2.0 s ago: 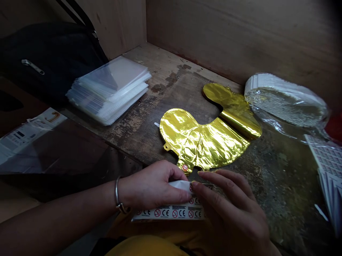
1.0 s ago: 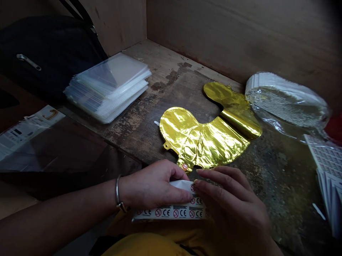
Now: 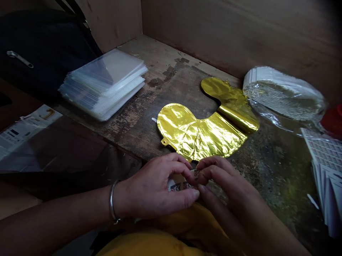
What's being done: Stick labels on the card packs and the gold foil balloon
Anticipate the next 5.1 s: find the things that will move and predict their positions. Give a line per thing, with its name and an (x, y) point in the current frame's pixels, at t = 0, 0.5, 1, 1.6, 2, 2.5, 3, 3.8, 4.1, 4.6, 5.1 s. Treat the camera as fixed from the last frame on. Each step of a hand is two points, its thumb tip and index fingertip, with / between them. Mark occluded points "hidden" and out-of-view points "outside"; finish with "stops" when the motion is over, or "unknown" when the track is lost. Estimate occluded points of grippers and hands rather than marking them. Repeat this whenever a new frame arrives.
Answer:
sheet of CE labels: (175, 186) (175, 199) (175, 198) (178, 182) (173, 180) (173, 178) (173, 178) (176, 179) (176, 180) (174, 181) (183, 181)
small clear CE sticker: (196, 174) hidden hidden (211, 151) (187, 149) (185, 150) (184, 151) (185, 152) (184, 152) (184, 151) hidden
left hand: (195, 194)/(195, 188) (189, 181)/(193, 183) (191, 178)/(193, 180) (175, 186)/(182, 176) (169, 168)/(168, 171) (169, 166)/(168, 170) (169, 165)/(169, 170) (173, 169)/(177, 168) (172, 171)/(179, 168) (164, 174)/(164, 175) (173, 175)/(172, 178)
right hand: (202, 187)/(199, 188) (216, 182)/(212, 185) (204, 183)/(203, 186) (216, 154)/(217, 157) (192, 148)/(193, 154) (187, 147)/(190, 154) (187, 148)/(187, 156) (187, 153)/(191, 160) (187, 148)/(196, 153) (190, 170)/(183, 156) (193, 145)/(198, 157)

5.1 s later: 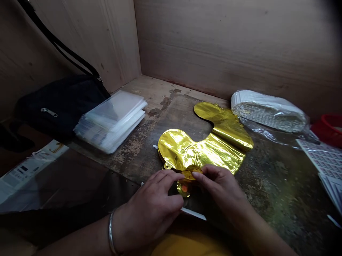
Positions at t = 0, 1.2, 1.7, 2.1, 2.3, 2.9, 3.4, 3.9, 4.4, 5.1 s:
sheet of CE labels: (188, 213) hidden (189, 217) (190, 223) (188, 225) (181, 234) stops
gold foil balloon: (210, 151) (229, 120) (224, 124) stops
small clear CE sticker: hidden hidden (209, 192) (203, 204) (201, 203) (200, 209) (200, 211) (197, 209) stops
left hand: (178, 206)/(177, 209) (186, 201)/(183, 199) (199, 201)/(193, 206) (199, 209)/(196, 215) (198, 212)/(192, 218) (199, 211)/(193, 219) (199, 213)/(194, 220) stops
right hand: (194, 171)/(201, 183) (244, 98)/(246, 98) (214, 207)/(207, 195) (205, 213)/(207, 215) (205, 211)/(209, 213) (209, 208)/(203, 202) (207, 211)/(199, 200) (210, 222)/(199, 215) (210, 218)/(197, 206) (209, 213)/(199, 210)

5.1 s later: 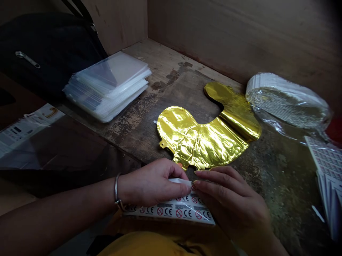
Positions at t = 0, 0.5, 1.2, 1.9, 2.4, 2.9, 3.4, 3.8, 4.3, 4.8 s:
sheet of CE labels: (171, 207) (171, 207) (182, 213) (179, 208) (178, 207) (178, 206) (182, 207) (168, 221) (167, 185) (167, 184)
small clear CE sticker: (193, 186) (195, 184) (198, 181) (199, 181) (196, 176) (196, 175) (200, 169) (195, 155) (186, 153) (183, 154)
left hand: (194, 190)/(188, 196) (191, 190)/(186, 195) (199, 202)/(199, 191) (191, 179)/(196, 185) (192, 176)/(195, 180) (192, 175)/(193, 180) (187, 182)/(194, 164) (176, 215)/(173, 210) (168, 170)/(169, 171) (167, 170)/(170, 172)
right hand: (206, 190)/(196, 187) (203, 192)/(193, 185) (209, 187)/(208, 191) (205, 188)/(205, 188) (209, 181)/(207, 179) (203, 180)/(203, 176) (208, 176)/(207, 180) (199, 153)/(197, 157) (190, 153)/(189, 159) (187, 153)/(186, 159)

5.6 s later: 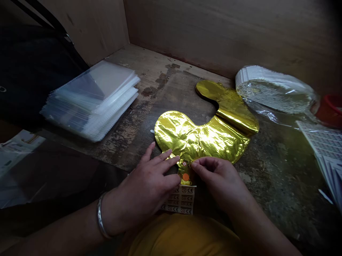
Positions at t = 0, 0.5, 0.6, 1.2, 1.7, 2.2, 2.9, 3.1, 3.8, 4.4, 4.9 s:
sheet of CE labels: (177, 200) (180, 201) (179, 201) (182, 206) (184, 210) (195, 211) (196, 190) (190, 180) (202, 206) (205, 245) (225, 219)
gold foil balloon: (212, 137) (212, 137) (212, 137) (212, 137) (212, 137) (212, 134) (207, 136) (206, 117) (231, 103) stops
left hand: (174, 184)/(177, 184) (179, 188)/(184, 184) (179, 187)/(186, 184) (170, 197)/(172, 197) (174, 203)/(175, 203) (185, 204)/(182, 205) (188, 183)/(184, 182) (185, 178)/(180, 179) (213, 183)/(205, 191) (230, 227)/(218, 220) (169, 198)/(149, 166)
right hand: (190, 162)/(191, 170) (190, 166)/(197, 172) (191, 165)/(202, 163) (196, 187)/(185, 173) (200, 177)/(188, 171) (203, 153)/(208, 168) (209, 152)/(205, 161) (232, 101)/(231, 111) (242, 203)/(229, 197) (249, 228)/(237, 222) (263, 202)/(249, 190)

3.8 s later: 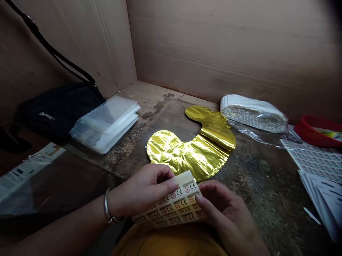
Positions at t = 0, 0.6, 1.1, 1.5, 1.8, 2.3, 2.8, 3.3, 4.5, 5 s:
sheet of CE labels: (171, 203) (167, 229) (182, 209) (185, 207) (182, 213) (187, 213) (186, 209) (187, 219) (164, 229) (162, 225)
left hand: (180, 186)/(176, 193) (183, 213)/(177, 210) (144, 190)/(135, 170) (150, 195)/(142, 169) (170, 204)/(171, 195) (171, 198)/(167, 188) (163, 196)/(164, 199) (171, 197)/(167, 204) (177, 204)/(177, 209) (178, 200)/(176, 207)
right hand: (198, 201)/(195, 200) (199, 218)/(197, 218) (212, 200)/(207, 193) (214, 202)/(209, 191) (207, 208)/(203, 196) (211, 217)/(207, 202) (216, 214)/(213, 210) (212, 206)/(208, 204) (195, 202)/(193, 186) (190, 198)/(185, 195)

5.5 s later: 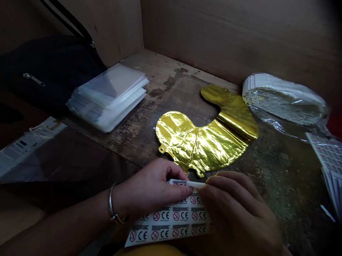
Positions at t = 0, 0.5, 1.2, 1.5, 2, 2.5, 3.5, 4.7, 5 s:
sheet of CE labels: (171, 215) (177, 203) (169, 199) (168, 198) (168, 199) (168, 199) (168, 203) (169, 212) (173, 212)
small clear CE sticker: (197, 190) (195, 155) (183, 158) (181, 158) (181, 158) (179, 158) (181, 159) hidden hidden
left hand: (194, 189)/(188, 191) (172, 179)/(174, 184) (166, 179)/(172, 178) (168, 179)/(170, 179) (168, 180)/(169, 179) (168, 179)/(169, 178) (172, 182)/(172, 181) (165, 189)/(163, 193) (167, 189)/(166, 193)
right hand: (207, 202)/(204, 194) (202, 152)/(203, 156) (183, 155)/(186, 161) (182, 153)/(185, 161) (182, 155)/(186, 160) (179, 153)/(184, 162) (182, 158)/(187, 159) (190, 163)/(183, 161) (190, 151)/(196, 164)

